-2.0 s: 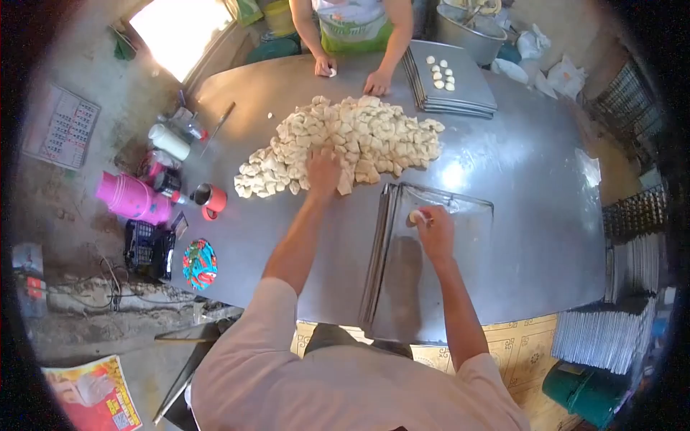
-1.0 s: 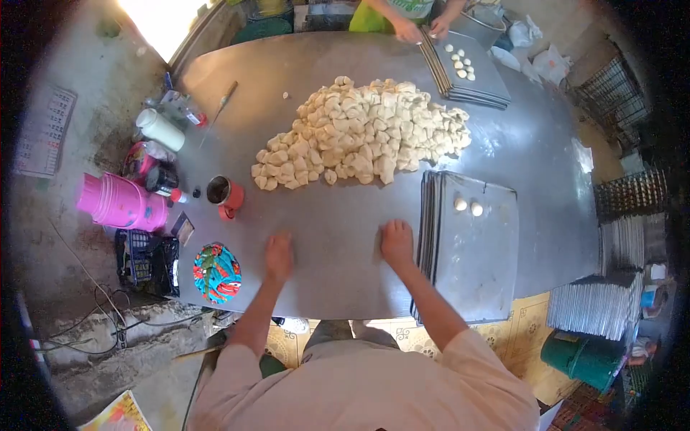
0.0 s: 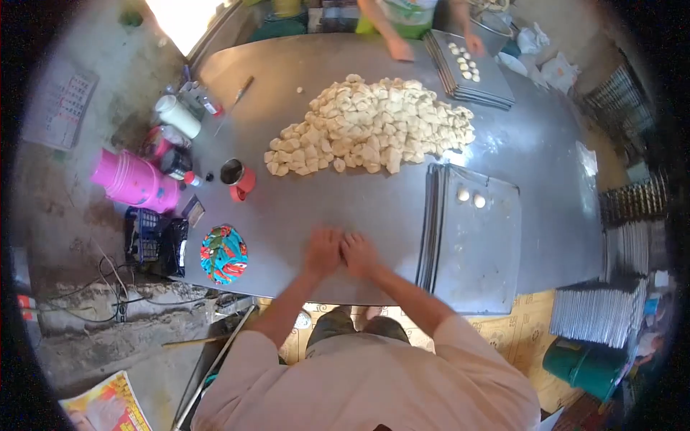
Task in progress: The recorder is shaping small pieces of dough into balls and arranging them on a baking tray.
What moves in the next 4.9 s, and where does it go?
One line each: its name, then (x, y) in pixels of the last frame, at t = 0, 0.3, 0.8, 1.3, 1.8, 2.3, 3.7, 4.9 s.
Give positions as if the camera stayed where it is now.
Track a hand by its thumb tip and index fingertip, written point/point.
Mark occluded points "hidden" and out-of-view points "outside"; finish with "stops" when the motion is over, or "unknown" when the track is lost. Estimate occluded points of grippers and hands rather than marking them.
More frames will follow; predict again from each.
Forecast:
dough ball: hidden (318, 247) (465, 211) (454, 204) (462, 212) stops
dough ball: hidden (372, 250) (477, 215) stops
dough ball: hidden hidden hidden (337, 164) (322, 193) hidden hidden hidden
left hand: (334, 248)/(330, 242) (325, 246)/(324, 233) (464, 214)/(463, 204) (342, 162)/(337, 160) (324, 197)/(318, 187) (313, 150)/(310, 141) (328, 233)/(325, 229) (332, 251)/(326, 237)
right hand: (350, 258)/(350, 252) (367, 253)/(366, 246) (472, 211)/(476, 207) (452, 202)/(454, 194) (381, 164)/(382, 161) (410, 234)/(411, 234) (352, 245)/(356, 238) (351, 259)/(353, 252)

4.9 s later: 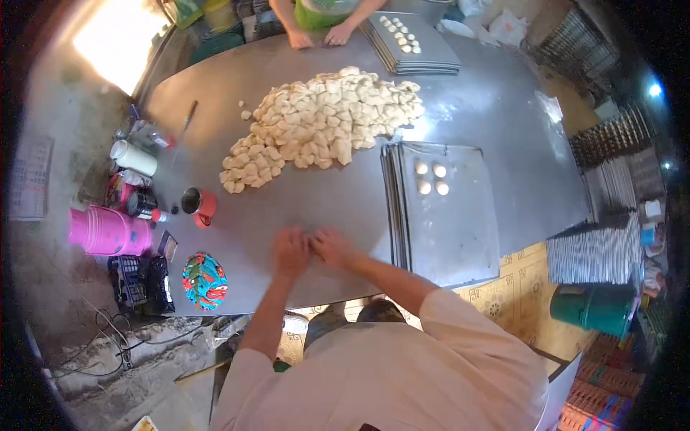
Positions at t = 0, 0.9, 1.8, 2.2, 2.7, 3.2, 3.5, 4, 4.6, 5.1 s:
dough ball: hidden hidden hidden hidden (366, 137) (283, 248) hidden hidden hidden hidden
left hand: (304, 253)/(296, 241) (422, 179)/(418, 170) (428, 193)/(423, 182) (426, 214)/(421, 204) (358, 141)/(353, 143) (294, 245)/(293, 241) (273, 247)/(272, 244) (278, 263)/(275, 257) (302, 259)/(302, 253) (288, 249)/(279, 239)
right hand: (324, 258)/(326, 250) (437, 183)/(440, 173) (435, 195)/(435, 183) (434, 214)/(433, 201) (420, 216)/(421, 207) (360, 170)/(364, 169) (350, 207)/(358, 203) (334, 230)/(334, 225) (326, 257)/(323, 250) (320, 255)/(321, 246)

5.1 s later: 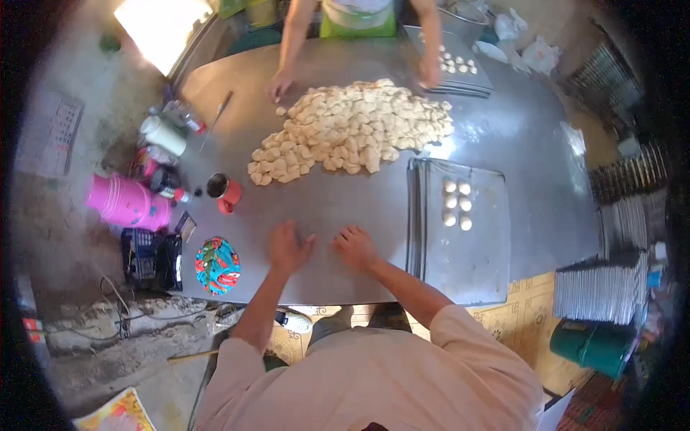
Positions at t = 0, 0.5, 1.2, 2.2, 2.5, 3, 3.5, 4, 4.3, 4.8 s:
left hand: (306, 247)/(298, 236) (441, 247)/(441, 235) (349, 163)/(340, 154) (298, 243)/(298, 235) (308, 251)/(308, 245) (311, 252)/(301, 236) (441, 269)/(443, 254) (440, 227)/(439, 215) (363, 150)/(358, 145) (340, 238)/(342, 230)
right hand: (335, 257)/(338, 249) (453, 246)/(459, 233) (415, 206)/(417, 201) (352, 237)/(353, 234) (348, 247)/(348, 243) (341, 254)/(344, 249) (456, 264)/(462, 253) (457, 226)/(460, 220) (442, 240)/(447, 234) (373, 143)/(374, 136)

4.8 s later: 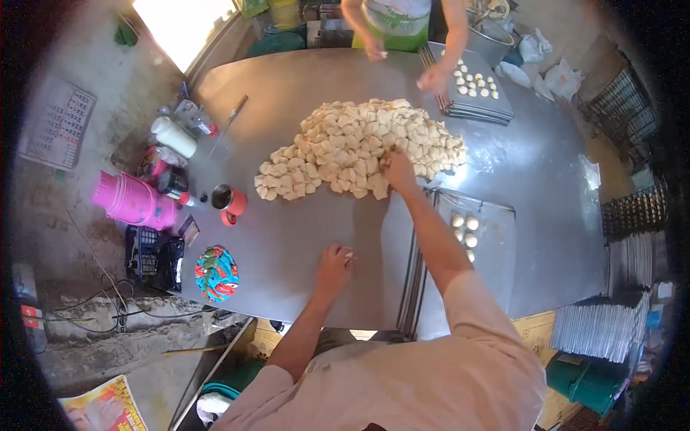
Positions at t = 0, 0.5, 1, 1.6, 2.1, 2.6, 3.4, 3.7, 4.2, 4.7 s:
dough ball: (348, 256) hidden hidden hidden (393, 295) (443, 309) stops
dough ball: (385, 163) hidden hidden hidden (419, 303) (456, 311) stops
left hand: (340, 260)/(343, 253) (294, 249)/(292, 244) (301, 270)/(300, 260) (313, 274)/(305, 264) (391, 305)/(390, 293) (435, 310)/(436, 300) (329, 277)/(330, 278) (291, 278)/(286, 270) (305, 269)/(305, 259) (304, 272)/(305, 266)
right hand: (384, 167)/(386, 158) (358, 253)/(362, 248) (356, 269)/(356, 261) (339, 286)/(339, 279) (416, 313)/(422, 301) (451, 314)/(458, 304) (379, 208)/(384, 199) (370, 250)/(376, 247) (347, 264)/(346, 256) (351, 273)/(352, 267)

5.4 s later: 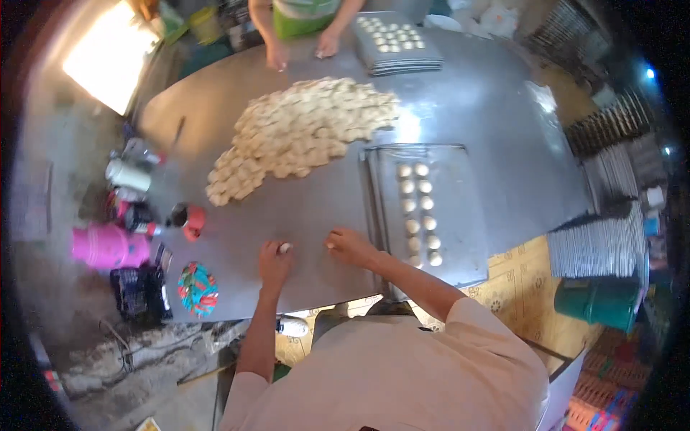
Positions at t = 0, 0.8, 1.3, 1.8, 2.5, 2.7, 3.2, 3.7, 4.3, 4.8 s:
dough ball: (285, 248) (440, 168) stops
dough ball: (331, 245) (454, 171) stops
dough ball: hidden hidden (313, 234) hidden hidden hidden hidden (286, 256) (442, 185) (442, 185)
dough ball: hidden hidden (314, 159) hidden hidden hidden hidden (333, 252) (455, 185) (457, 185)
left hand: (293, 253)/(287, 242) (315, 146)/(306, 140) (313, 237)/(309, 228) (271, 248)/(268, 244) (280, 262)/(278, 255) (273, 261)/(270, 253) (277, 268)/(276, 263) (295, 259)/(291, 248) (432, 189)/(430, 179) (291, 158)/(284, 156)
right hand: (332, 254)/(329, 246) (446, 171)/(447, 170) (316, 167)/(318, 158) (327, 223)/(333, 217) (317, 242)/(313, 236) (320, 248)/(316, 242) (321, 257)/(320, 247) (334, 257)/(334, 250) (447, 188)/(450, 181) (420, 194)/(422, 186)

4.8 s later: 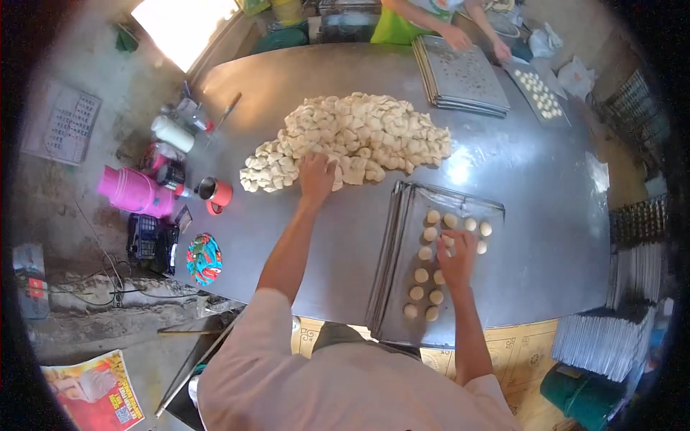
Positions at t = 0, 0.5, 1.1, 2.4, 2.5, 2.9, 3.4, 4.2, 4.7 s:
dough ball: hidden (301, 243) hidden (323, 254) (381, 256) (463, 258) (459, 255) (464, 261) (464, 261)
dough ball: hidden (345, 182) hidden (353, 265) (403, 266) (473, 260) stops
left hand: (327, 169)/(321, 164) (297, 256)/(295, 246) (277, 250)/(274, 242) (324, 265)/(324, 255) (376, 263)/(378, 251) (465, 259)/(465, 250) (464, 251)/(463, 241) (322, 169)/(314, 164) (300, 252)/(299, 244)
right hand: (441, 244)/(445, 237) (341, 187)/(348, 188) (338, 238)/(341, 237) (355, 272)/(359, 264) (402, 273)/(408, 263) (473, 257)/(480, 253) (472, 262)/(479, 252) (442, 275)/(446, 268) (310, 207)/(313, 201)

